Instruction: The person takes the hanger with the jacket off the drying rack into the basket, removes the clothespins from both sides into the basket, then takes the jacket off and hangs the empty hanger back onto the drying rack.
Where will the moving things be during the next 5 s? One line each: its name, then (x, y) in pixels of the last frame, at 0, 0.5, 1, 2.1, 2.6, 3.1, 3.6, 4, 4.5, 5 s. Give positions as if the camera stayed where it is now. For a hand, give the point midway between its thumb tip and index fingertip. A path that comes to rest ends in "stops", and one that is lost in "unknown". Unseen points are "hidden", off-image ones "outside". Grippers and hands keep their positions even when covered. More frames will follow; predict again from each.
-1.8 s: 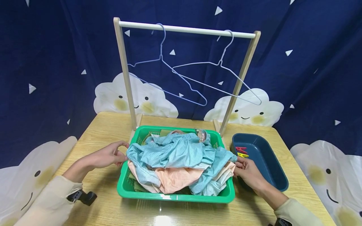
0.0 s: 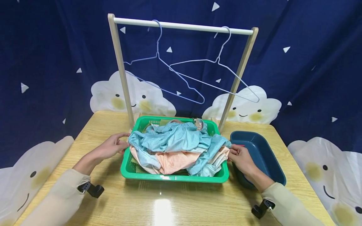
left hand: (133, 140) (133, 136) (134, 133) (134, 133) (130, 132) (127, 131) (128, 131) (128, 131) (125, 133) (124, 134)
right hand: (226, 151) (224, 146) (223, 144) (223, 143) (227, 142) (234, 141) (244, 143) (252, 143) (262, 144) (271, 146)

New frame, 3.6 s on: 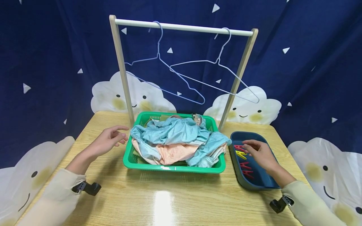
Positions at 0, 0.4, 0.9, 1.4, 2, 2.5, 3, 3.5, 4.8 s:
dark blue plastic tub with clothespins: (257, 160) (257, 160) (257, 160) (257, 160) (257, 160) (258, 161) (257, 163) (257, 166) (256, 174)
right hand: (244, 143) (252, 144) (262, 145) (271, 146) (274, 152) (275, 154) (274, 156) (273, 159) (272, 165)

